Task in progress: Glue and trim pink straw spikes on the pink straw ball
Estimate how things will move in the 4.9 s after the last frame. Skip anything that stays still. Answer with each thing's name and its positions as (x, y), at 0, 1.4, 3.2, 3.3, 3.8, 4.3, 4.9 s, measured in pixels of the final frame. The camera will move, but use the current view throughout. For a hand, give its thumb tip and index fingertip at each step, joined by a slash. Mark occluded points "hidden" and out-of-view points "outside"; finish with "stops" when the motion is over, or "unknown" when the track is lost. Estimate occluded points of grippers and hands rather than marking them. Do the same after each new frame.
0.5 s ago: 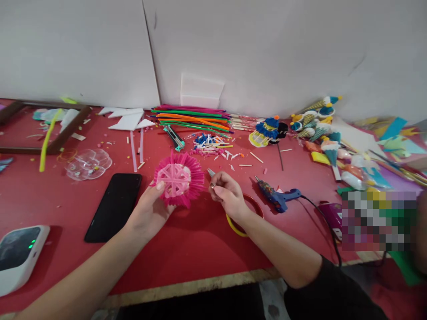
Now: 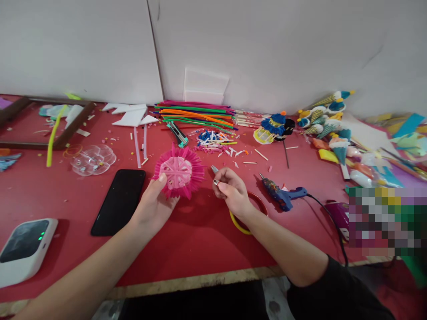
pink spiked straw ball: (179, 172) (183, 173) (187, 177) (188, 180) (186, 179) (181, 175) (179, 172)
red lighter: (218, 184) (227, 193) (242, 190) (238, 196) (234, 203) (227, 202) (222, 203)
left hand: (168, 171)/(167, 172) (194, 192)/(183, 182) (208, 214)/(193, 181) (214, 224)/(202, 180) (185, 192)/(181, 172) (188, 195)/(173, 174) (167, 172)/(175, 168)
right hand: (214, 184)/(217, 183) (201, 193)/(203, 177) (219, 184)/(217, 194) (215, 190)/(220, 202) (202, 199)/(215, 205) (204, 201)/(212, 198) (220, 209)/(213, 182)

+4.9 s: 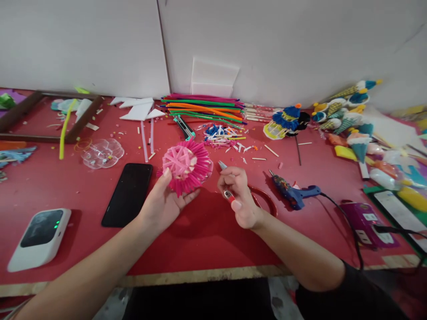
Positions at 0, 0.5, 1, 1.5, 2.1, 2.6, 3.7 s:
red lighter: (231, 198) (224, 177) (230, 173) (235, 174) (235, 175) (237, 176) (223, 190)
left hand: (174, 166)/(182, 162) (176, 166)/(182, 160) (170, 163)/(178, 164) (169, 163)/(178, 162) (166, 163)/(176, 160) (165, 165)/(178, 162) (182, 170)/(184, 160)
right hand: (228, 205)/(221, 177) (223, 175)/(219, 180) (229, 164)/(221, 170) (233, 165)/(231, 177) (237, 168)/(231, 179) (233, 168)/(232, 181) (219, 189)/(221, 199)

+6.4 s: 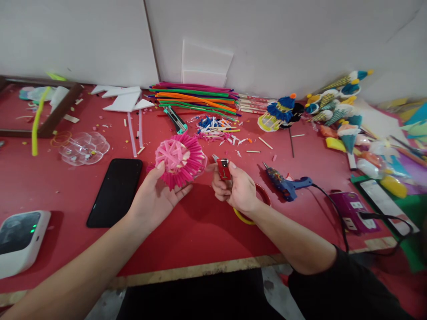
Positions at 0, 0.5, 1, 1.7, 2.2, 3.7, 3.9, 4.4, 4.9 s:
red lighter: (225, 171) (225, 173) (224, 172) (220, 167) (222, 168) (212, 183) (212, 181) (214, 177) (218, 175)
left hand: (166, 163)/(175, 156) (167, 163)/(173, 155) (166, 162)/(175, 156) (167, 161)/(175, 157) (166, 161)/(174, 156) (175, 165)/(181, 164) (175, 166)/(182, 163) (175, 166)/(182, 164) (172, 166)/(178, 164)
right hand: (224, 160)/(207, 174) (224, 161)/(204, 177) (223, 159)/(211, 171) (221, 160)/(214, 173) (222, 158)/(215, 166) (208, 184)/(217, 198) (209, 181)/(216, 196) (212, 178)/(218, 192) (217, 175)/(224, 188)

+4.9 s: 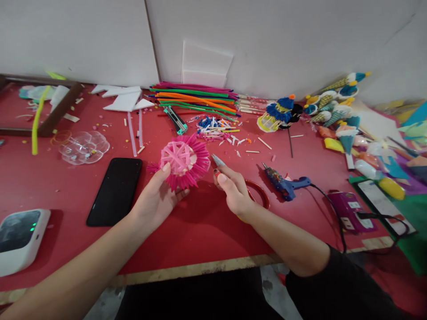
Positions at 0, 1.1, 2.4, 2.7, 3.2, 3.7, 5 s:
red lighter: (218, 174) (210, 189) (225, 171) (225, 172) (216, 190) (218, 181) (222, 185)
left hand: (172, 166)/(178, 164) (172, 165)/(177, 160) (162, 162)/(168, 158) (174, 168)/(172, 158) (173, 160)/(173, 158) (175, 165)/(178, 167) unknown
right hand: (217, 174)/(224, 188) (206, 194)/(213, 199) (215, 173)/(222, 183) (213, 174)/(223, 185) (211, 195)/(213, 197) (214, 184)/(215, 191) (217, 188)/(219, 189)

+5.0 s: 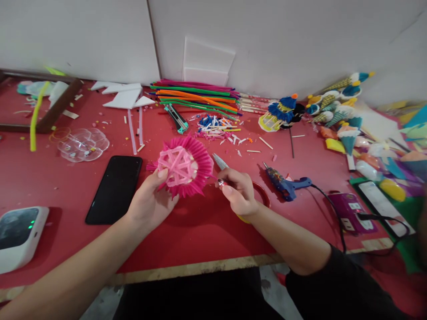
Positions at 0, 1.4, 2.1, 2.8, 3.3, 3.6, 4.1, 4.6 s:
red lighter: (223, 184) (215, 188) (220, 181) (220, 181) (220, 190) (217, 192) (221, 185) (226, 181)
right hand: (218, 187)/(220, 188) (211, 194)/(228, 193) (215, 187)/(231, 190) (215, 185)/(229, 185) (212, 197)/(232, 194) (211, 196)/(231, 196) (213, 190)/(231, 189) (225, 185)/(233, 186)

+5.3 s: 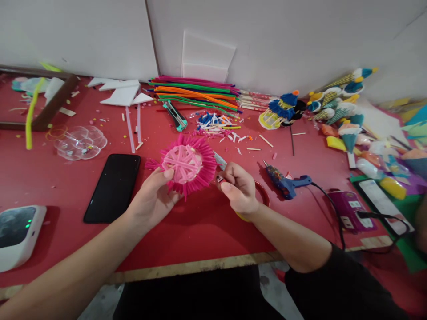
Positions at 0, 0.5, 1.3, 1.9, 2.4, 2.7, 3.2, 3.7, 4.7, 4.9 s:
pink spiked straw ball: (187, 164) (186, 164) (185, 164) (182, 160) (186, 167) (185, 167) (184, 168) (179, 159) (179, 147) (165, 141)
red lighter: (222, 180) (214, 190) (217, 183) (228, 170) (224, 182) (217, 189) (220, 186) (235, 165) (232, 168) (226, 167)
left hand: (178, 168)/(170, 170) (177, 169)/(170, 168) (176, 166)/(173, 165) (173, 166)/(164, 170) (175, 169)/(176, 163) (175, 167)/(174, 164) (175, 165)/(174, 165) (173, 166)/(165, 169) (189, 177)/(171, 172) (186, 172)/(172, 166)
right hand: (218, 185)/(231, 188) (210, 194)/(230, 195) (212, 188)/(230, 191) (228, 170)/(232, 175) (219, 185)/(228, 185) (210, 195)/(227, 191) (216, 190)/(229, 187) (219, 163)/(226, 166) (207, 169)/(215, 162) (206, 173)/(215, 166)

